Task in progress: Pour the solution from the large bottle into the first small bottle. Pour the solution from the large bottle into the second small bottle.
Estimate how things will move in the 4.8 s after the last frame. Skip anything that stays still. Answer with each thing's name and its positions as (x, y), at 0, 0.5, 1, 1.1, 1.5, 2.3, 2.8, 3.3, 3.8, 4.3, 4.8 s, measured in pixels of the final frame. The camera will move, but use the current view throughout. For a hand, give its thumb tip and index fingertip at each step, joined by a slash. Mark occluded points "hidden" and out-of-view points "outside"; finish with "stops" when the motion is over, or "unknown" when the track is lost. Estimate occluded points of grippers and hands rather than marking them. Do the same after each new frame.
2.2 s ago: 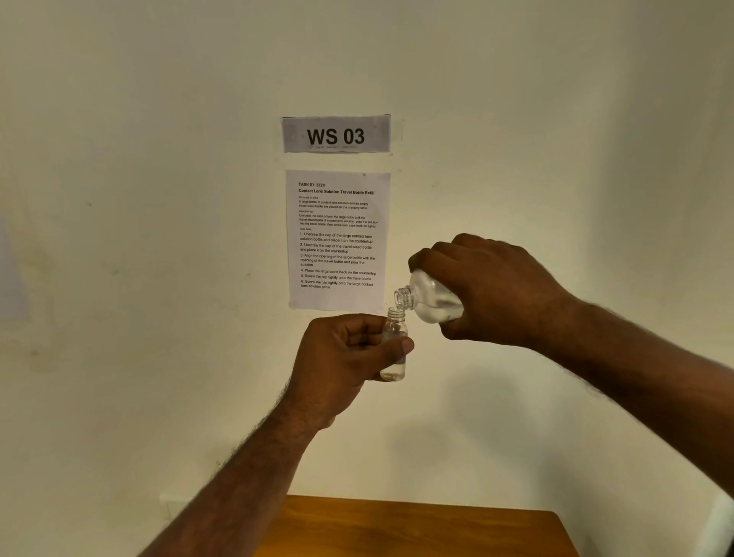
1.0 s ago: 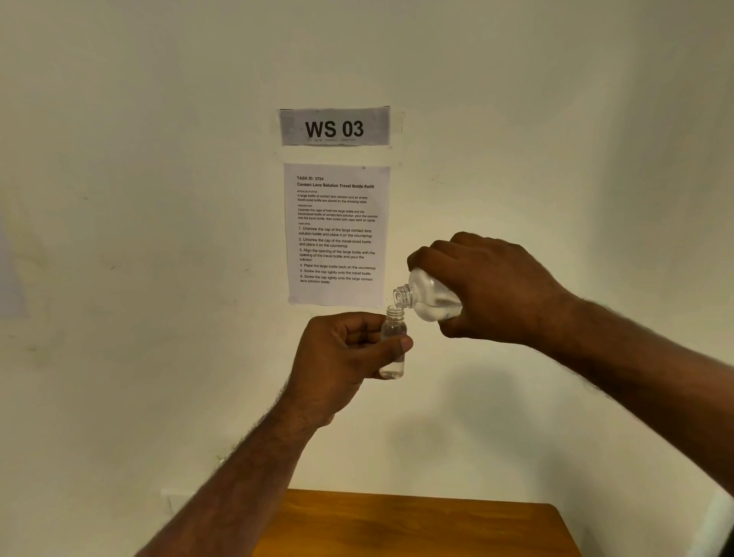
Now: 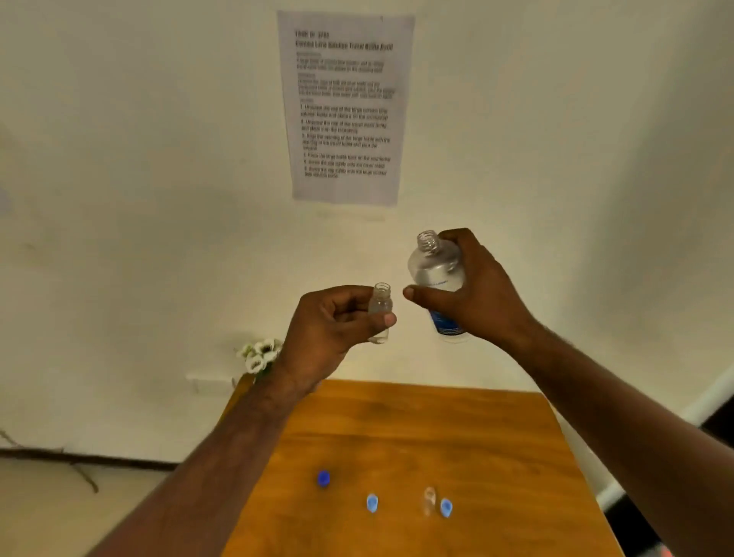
large clear solution bottle with blue label: (439, 281) (380, 402) (369, 437) (369, 438) (371, 433) (515, 449) (507, 437) (464, 321) (447, 187) (460, 185) (447, 179)
small clear travel bottle: (380, 314) (338, 465) (334, 498) (333, 498) (334, 497) (343, 495) (343, 495) hidden hidden hidden hidden
small clear travel bottle: (429, 501) (429, 501) hidden hidden hidden (430, 497) (425, 451) (402, 303) (388, 219) (399, 220) (386, 224)
left hand: (387, 319)/(384, 295) (347, 482)/(343, 457) (341, 516)/(342, 489) (340, 516)/(340, 490) (345, 514)/(341, 476) (443, 522)/(434, 486) (438, 464)/(434, 445) (407, 315)/(405, 291) (401, 228)/(394, 200) (411, 229)/(404, 199) (400, 230)/(389, 204)
right hand: (406, 290)/(434, 243) (362, 411)/(382, 372) (357, 451)/(375, 409) (356, 452)/(375, 410) (357, 447)/(379, 405) (499, 457)/(522, 423) (492, 444)/(510, 406) (442, 326)/(453, 282) (417, 229)/(431, 148) (438, 228)/(440, 146) (433, 225)/(425, 143)

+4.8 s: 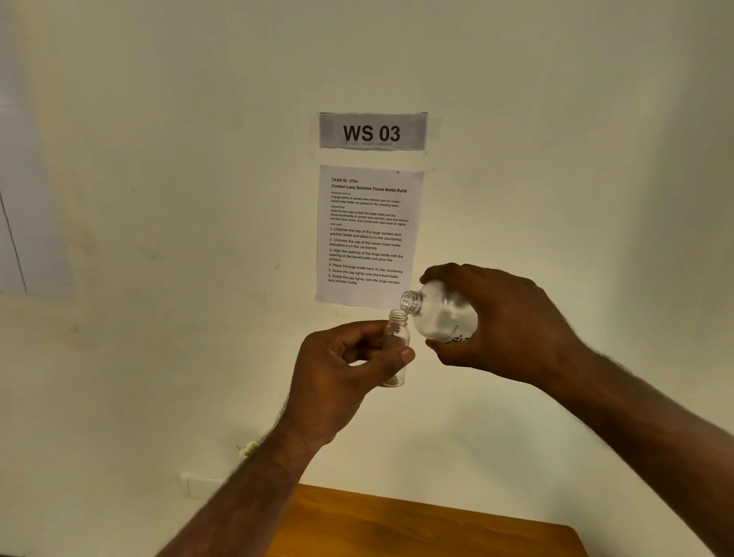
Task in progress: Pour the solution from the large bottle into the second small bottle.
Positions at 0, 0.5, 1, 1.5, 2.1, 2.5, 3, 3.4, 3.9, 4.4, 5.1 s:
right hand: (434, 348)/(427, 284) (439, 345)/(419, 279) (446, 343)/(422, 280) (452, 341)/(425, 279) (454, 338)/(424, 278) (453, 336)/(422, 278) (455, 334)/(424, 276) (453, 333)/(424, 276) (453, 334)/(423, 276) (450, 335)/(418, 275) (448, 332)/(416, 273)

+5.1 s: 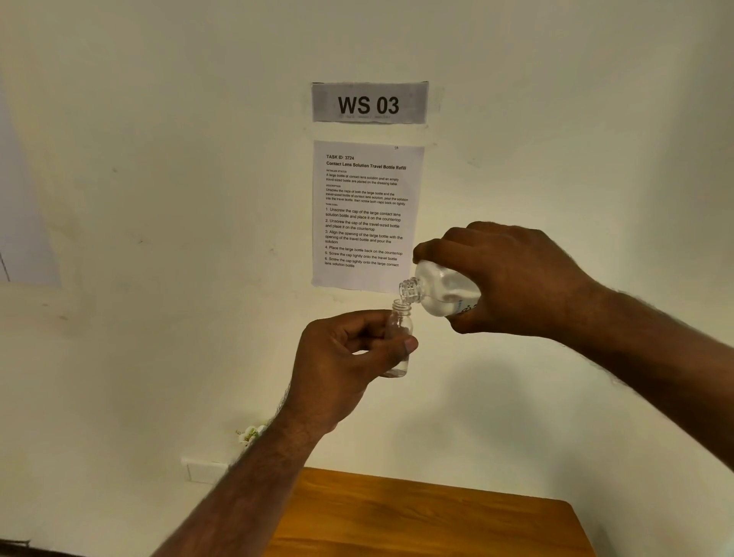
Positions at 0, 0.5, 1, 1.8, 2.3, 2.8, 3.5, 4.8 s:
large clear solution bottle with blue label: (445, 289) (445, 289) (445, 290) (447, 287) (449, 289) (453, 293) (468, 325) outside
small clear travel bottle: (398, 339) (398, 339) (397, 341) (398, 340) (401, 341) (405, 343) (419, 365) outside
left hand: (409, 338)/(402, 319) (409, 340)/(402, 319) (410, 341)/(406, 319) (409, 341)/(406, 315) (412, 342)/(407, 319) (417, 344)/(411, 322) (429, 367)/(425, 343) outside
right hand: (453, 316)/(420, 254) (452, 317)/(420, 255) (455, 316)/(420, 257) (458, 313)/(420, 254) (460, 315)/(423, 254) (464, 318)/(429, 257) (464, 359)/(448, 295) outside

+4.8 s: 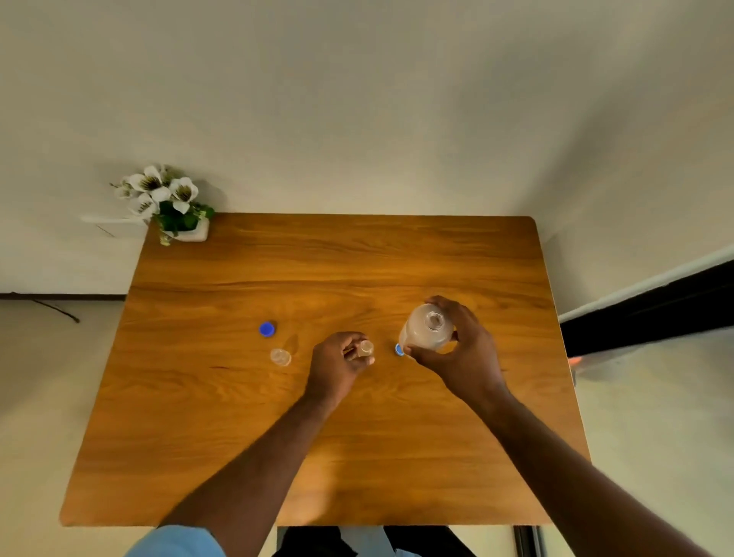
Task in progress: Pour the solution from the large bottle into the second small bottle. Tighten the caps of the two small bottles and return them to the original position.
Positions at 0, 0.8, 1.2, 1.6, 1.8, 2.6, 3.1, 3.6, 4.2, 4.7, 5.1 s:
large clear solution bottle with blue label: (425, 328) (365, 267) (332, 251) stops
small clear travel bottle: (281, 357) (281, 357) hidden hidden hidden (281, 357) (276, 338) (293, 219) outside outside outside
small light blue cap: hidden (321, 349) (321, 349) (321, 349) (321, 349) (318, 350) (303, 337) (333, 185) outside outside outside
left hand: (372, 363)/(367, 341) (362, 349)/(339, 293) (296, 323)/(268, 269) (284, 334)/(260, 280) (275, 348)/(255, 290) (285, 372)/(282, 343) (284, 351)/(284, 329) (308, 243)/(298, 217) outside outside outside
right hand: (409, 351)/(430, 299) (350, 286)/(368, 239) (319, 269)/(336, 226) (317, 272)/(347, 227) (321, 286)/(349, 249) (318, 357)/(321, 341) (300, 352)/(295, 336) (321, 212)/(340, 163) outside unknown

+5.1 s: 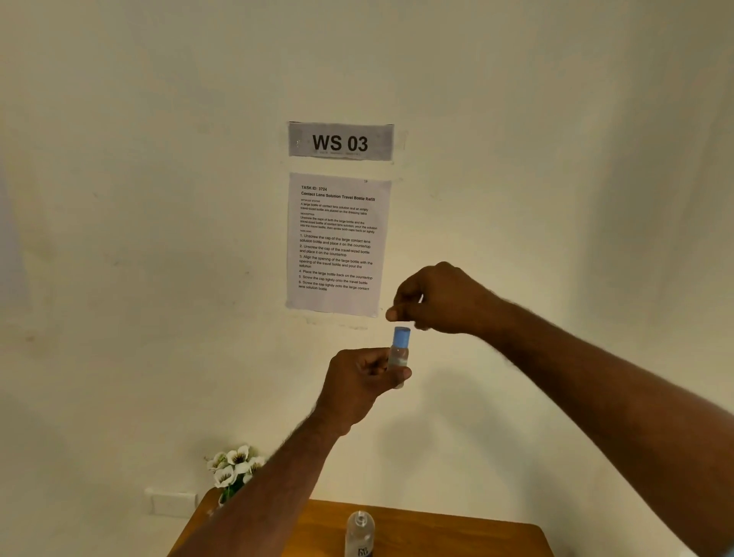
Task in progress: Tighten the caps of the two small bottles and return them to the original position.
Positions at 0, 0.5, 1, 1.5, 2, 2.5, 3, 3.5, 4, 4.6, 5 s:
small clear travel bottle: (398, 364) (396, 369) (393, 380) (423, 454) (488, 513) (492, 526) (490, 533) stops
small clear travel bottle: outside outside outside outside outside outside outside outside outside (369, 524) (363, 413)
small light blue cap: (401, 338) (399, 342) (396, 354) (426, 437) (489, 498) (493, 514) stops
small light blue cap: outside outside outside outside outside outside outside outside outside (402, 523) (382, 382)
left hand: (408, 369)/(403, 359) (407, 375)/(402, 366) (405, 390)/(402, 376) (423, 483)/(406, 440) (469, 521)/(439, 463) (466, 536)/(436, 487) (464, 541)/(437, 493) outside outside (378, 538)/(369, 509) (370, 426)/(364, 407)
right hand: (387, 316)/(400, 317) (390, 339)/(392, 331) (392, 361)/(392, 347) (414, 454)/(424, 446) (481, 510)/(487, 508) (487, 524)/(491, 518) (493, 548)/(509, 533) outside outside (395, 531)/(406, 512) (382, 388)/(372, 374)

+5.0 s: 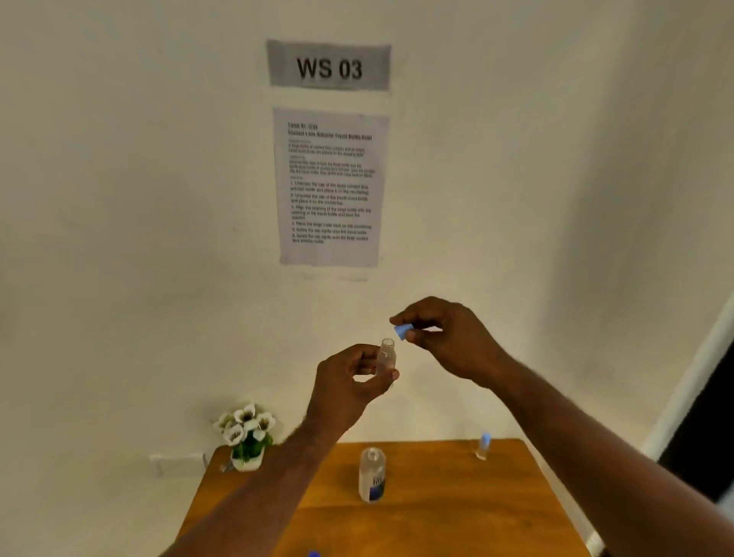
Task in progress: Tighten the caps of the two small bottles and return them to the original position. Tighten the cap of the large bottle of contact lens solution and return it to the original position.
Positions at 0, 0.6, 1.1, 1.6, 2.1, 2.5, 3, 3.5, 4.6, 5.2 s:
small clear travel bottle: (385, 362) (418, 313) (416, 309) (414, 309) (414, 309) (409, 306) (434, 385) (464, 446) stops
small light blue cap: (404, 331) (420, 282) (422, 280) (417, 283) (416, 282) (410, 279) (438, 364) (466, 432) (463, 438) (463, 438)
left hand: (396, 373)/(387, 356) (428, 316)/(422, 299) (424, 314)/(416, 299) (422, 314)/(416, 299) (422, 313)/(417, 300) (417, 312)/(410, 297) (438, 399)/(412, 360) (471, 454)/(438, 409) (468, 460)/(436, 421) (391, 489)/(357, 447)
right hand: (407, 337)/(395, 324) (426, 278)/(407, 270) (431, 269)/(412, 263) (427, 280)/(407, 274) (418, 284)/(403, 277) (406, 280)/(401, 266) (427, 375)/(435, 367) (458, 436)/(462, 434) (461, 451)/(477, 428) (403, 491)/(417, 465)

